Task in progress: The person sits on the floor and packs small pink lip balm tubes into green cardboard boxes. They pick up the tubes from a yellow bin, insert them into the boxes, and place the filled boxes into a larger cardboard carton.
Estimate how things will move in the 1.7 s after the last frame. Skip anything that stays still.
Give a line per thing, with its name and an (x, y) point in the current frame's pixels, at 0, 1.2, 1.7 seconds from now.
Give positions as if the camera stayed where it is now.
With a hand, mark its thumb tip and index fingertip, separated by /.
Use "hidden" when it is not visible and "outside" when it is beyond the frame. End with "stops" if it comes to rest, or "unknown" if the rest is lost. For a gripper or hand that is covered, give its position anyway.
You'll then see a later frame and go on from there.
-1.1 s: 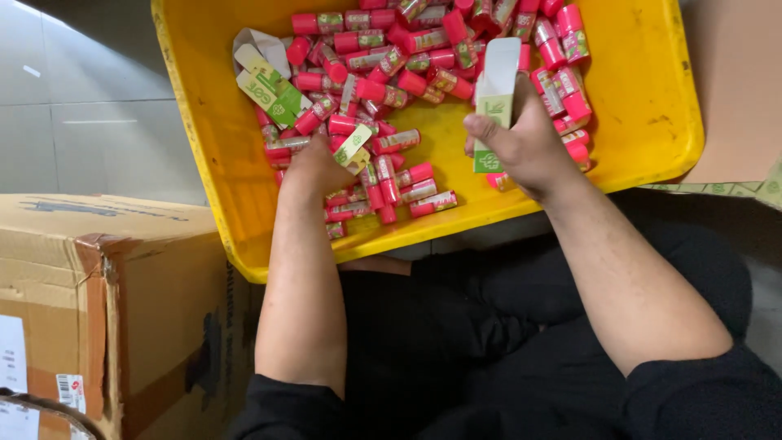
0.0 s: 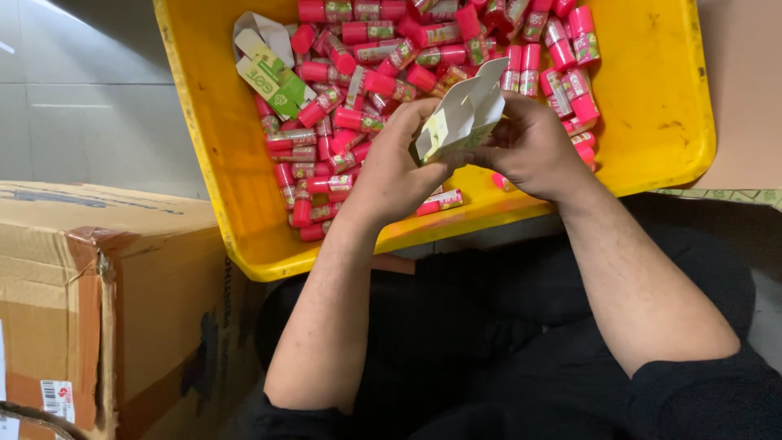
pink lip balm tube: hidden (537, 82) (535, 98)
small green cardboard insert: (430, 138) (453, 131) (458, 136)
left hand: (465, 164)/(453, 108) (450, 158)/(454, 107) (451, 160)/(456, 104)
right hand: (461, 161)/(466, 103) (506, 105)/(552, 41) (505, 89)/(546, 84)

